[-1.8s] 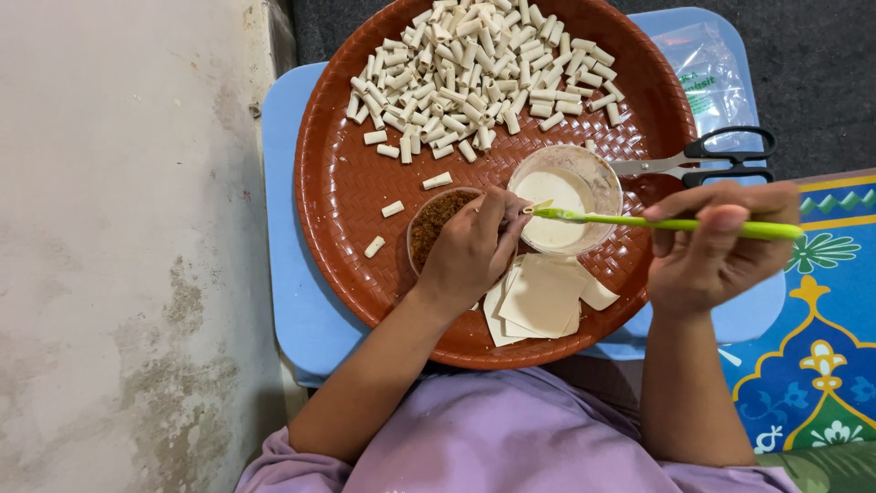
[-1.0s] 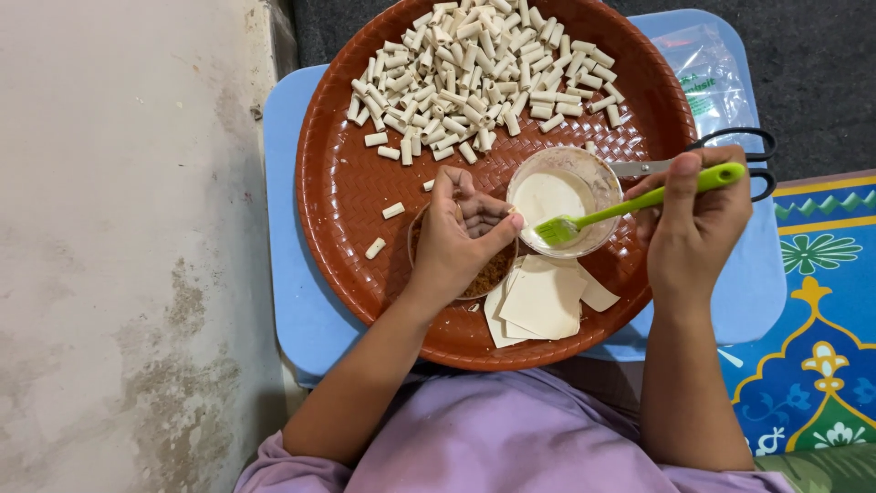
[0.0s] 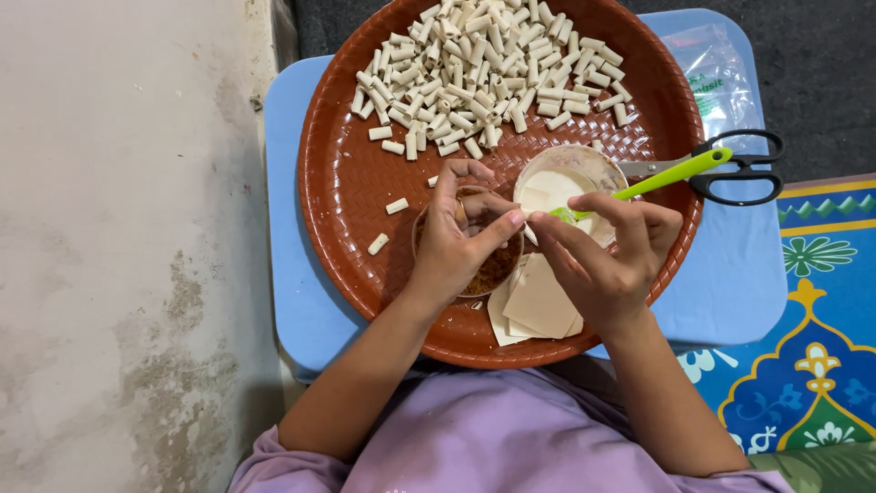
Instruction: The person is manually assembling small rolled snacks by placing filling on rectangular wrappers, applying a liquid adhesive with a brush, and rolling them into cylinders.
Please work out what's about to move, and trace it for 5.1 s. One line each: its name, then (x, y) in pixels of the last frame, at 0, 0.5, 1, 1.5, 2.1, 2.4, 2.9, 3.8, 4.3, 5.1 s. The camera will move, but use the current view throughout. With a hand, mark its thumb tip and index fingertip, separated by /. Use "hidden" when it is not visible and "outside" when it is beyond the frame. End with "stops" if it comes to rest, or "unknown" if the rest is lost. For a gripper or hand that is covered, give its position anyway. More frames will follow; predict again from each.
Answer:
left hand: (516, 221)/(488, 177) (511, 216)/(490, 181) (535, 234)/(502, 190) (518, 243)/(519, 211) (531, 236)/(510, 200) (532, 232)/(507, 201) (535, 235)/(513, 209) (531, 225)/(491, 191) (528, 223)/(487, 188) (526, 223)/(482, 185)

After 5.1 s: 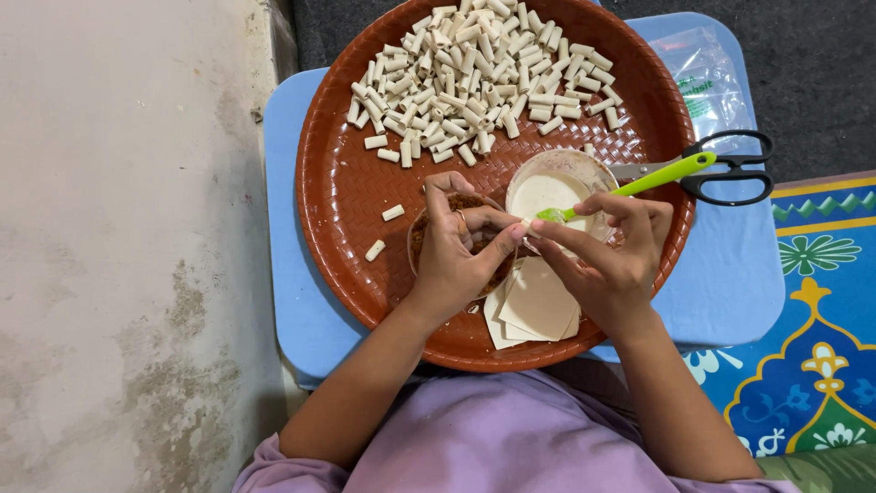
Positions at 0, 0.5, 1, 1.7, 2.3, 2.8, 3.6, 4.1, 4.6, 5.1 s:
small rolled pastry wrapper: (527, 226) (528, 228) (526, 229) (525, 229) (526, 230) (531, 231) (527, 233) (511, 202) (495, 170) (495, 170)
rectangular pastry wrapper strip: hidden hidden hidden hidden hidden hidden hidden (593, 295) (586, 291) (572, 295)
left hand: (518, 227)/(473, 191) (514, 225)/(471, 188) (519, 231)/(477, 191) (517, 229)/(472, 192) (514, 229)/(473, 196) (513, 227)/(473, 198) (511, 223)/(466, 191) (523, 235)/(512, 208) (525, 248)/(519, 240) (537, 271)/(537, 248)
right hand: (533, 226)/(534, 225) (538, 223)/(543, 223) (533, 228)/(537, 222) (537, 237)/(534, 227) (547, 257)/(539, 228) (551, 262)/(537, 218) (534, 243)/(590, 173) (571, 115)/(647, 19) (589, 323)/(601, 321) (626, 322)/(609, 306)

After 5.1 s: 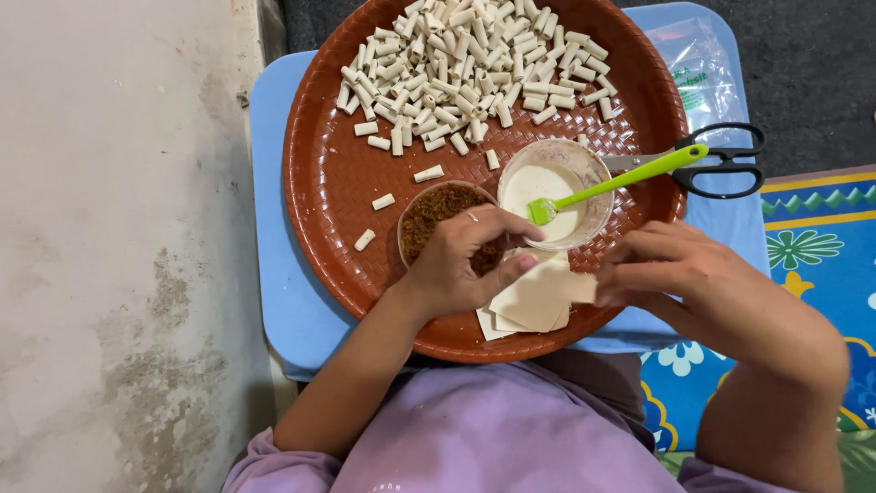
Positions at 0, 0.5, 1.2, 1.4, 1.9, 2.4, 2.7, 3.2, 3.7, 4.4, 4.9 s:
rectangular pastry wrapper strip: (569, 288) (532, 239) (506, 186) (499, 189) (431, 179) (402, 168) (411, 171) (456, 195) (455, 193) (423, 179) (424, 181)
pinch of brown filling: hidden hidden hidden hidden hidden hidden hidden hidden (464, 213) (434, 198) (436, 199)
left hand: (535, 262)/(536, 239) (517, 247)/(526, 220) (486, 203)/(451, 147) (482, 200)/(440, 146) (429, 197)/(435, 191) (402, 192)/(405, 175) (406, 197)/(414, 179) (440, 215)/(457, 202) (446, 219)/(453, 191) (412, 203)/(420, 186) (412, 203)/(419, 185)
right hand: (622, 314)/(607, 299) (568, 231)/(563, 222) (503, 229)/(507, 201) (496, 234)/(497, 212) (486, 236)/(486, 236) (437, 264)/(447, 254) (445, 256)/(448, 254) (472, 220)/(471, 211) (493, 211)/(469, 206) (448, 260)/(451, 255) (459, 263)/(460, 254)

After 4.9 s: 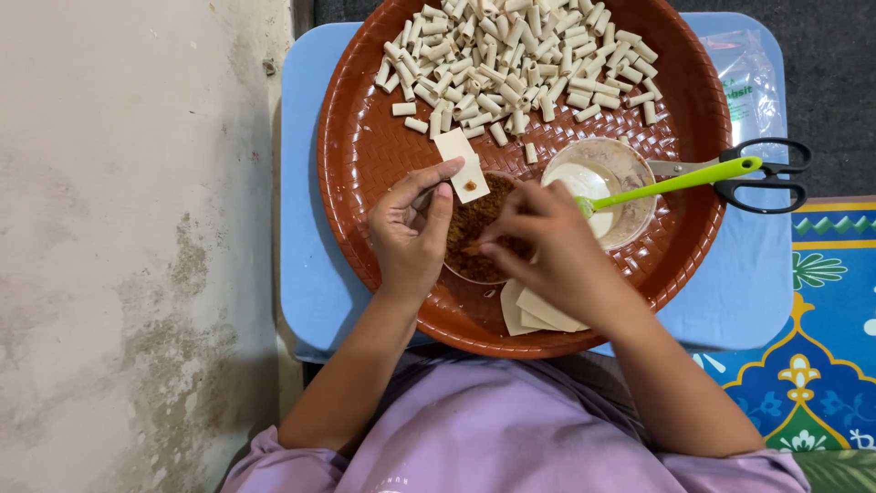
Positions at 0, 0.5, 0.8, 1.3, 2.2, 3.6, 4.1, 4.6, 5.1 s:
rectangular pastry wrapper strip: (461, 166) (466, 167) (469, 169) (482, 177) (484, 178) (490, 179) stops
pinch of brown filling: (469, 185) (472, 186) (477, 188) (492, 198) (486, 197) hidden hidden hidden hidden
left hand: (445, 188)/(453, 169) (450, 187)/(461, 169) (454, 188)/(465, 170) (470, 194)/(480, 179) (485, 199)/(481, 176) (488, 204)/(490, 183) (491, 209)/(494, 187) (487, 208)/(492, 185) (484, 208)/(487, 183)
right hand: (487, 254)/(489, 244) (516, 222)/(517, 214) (528, 207)/(531, 199) (507, 197)/(513, 190) (549, 193)/(536, 188) (509, 200)/(510, 200) (502, 201)/(505, 202) (505, 201)/(508, 204) (510, 204)/(504, 209)

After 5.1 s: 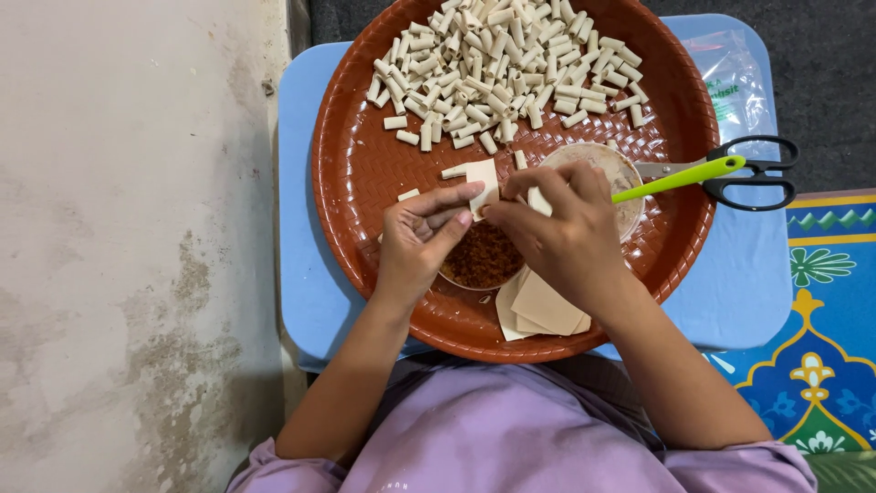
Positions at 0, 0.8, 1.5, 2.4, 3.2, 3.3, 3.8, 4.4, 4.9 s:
rectangular pastry wrapper strip: (482, 188) (483, 195) (493, 191) (487, 195) stops
left hand: (473, 212)/(475, 187) (483, 216)/(476, 195) (495, 228)/(489, 204) (486, 219)/(480, 204) (494, 226)/(494, 210) (491, 223)/(489, 205) (479, 216)/(469, 177) (491, 214)/(489, 197) (492, 218)/(488, 200)
right hand: (497, 207)/(492, 212) (507, 209)/(498, 204) (495, 218)/(499, 213) (505, 221)/(489, 213) (496, 222)/(541, 173) (503, 217)/(532, 178) (508, 220)/(498, 199) (507, 217)/(508, 192) (512, 220)/(495, 204)

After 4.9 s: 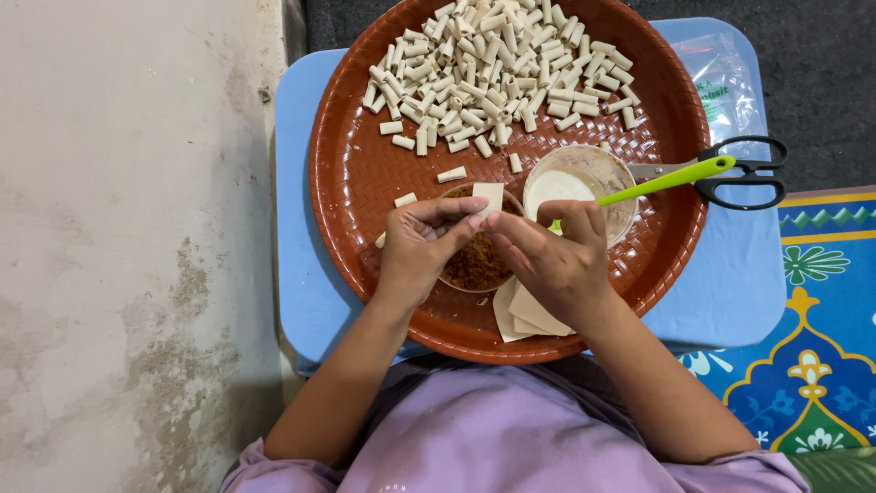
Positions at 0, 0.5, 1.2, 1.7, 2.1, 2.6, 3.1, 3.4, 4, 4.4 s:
green silicone brush: (641, 189) (641, 189) (641, 189) (641, 189) (623, 206) (630, 210) (628, 220) (717, 209) (698, 207) (646, 184)
rectangular pastry wrapper strip: (487, 201) (492, 202) (509, 240) (517, 206) (510, 192) (508, 187) (512, 189) (528, 202) (536, 207) (527, 214)
left hand: (487, 220)/(483, 203) (491, 231)/(457, 160) (495, 243)/(442, 149) (506, 211)/(467, 172) (494, 194)/(467, 173) (493, 189)/(471, 159) (507, 198)/(488, 154) (519, 205)/(498, 158) (528, 215)/(505, 158) (523, 222)/(503, 167)
right hand: (508, 222)/(490, 206) (507, 216)/(504, 195) (502, 250)/(505, 198) (665, 156)/(843, 153) (608, 197)/(600, 185) (649, 198)/(633, 197) (633, 192)/(646, 211) (790, 185)/(777, 207) (745, 176)/(745, 198) (664, 154)/(829, 137)

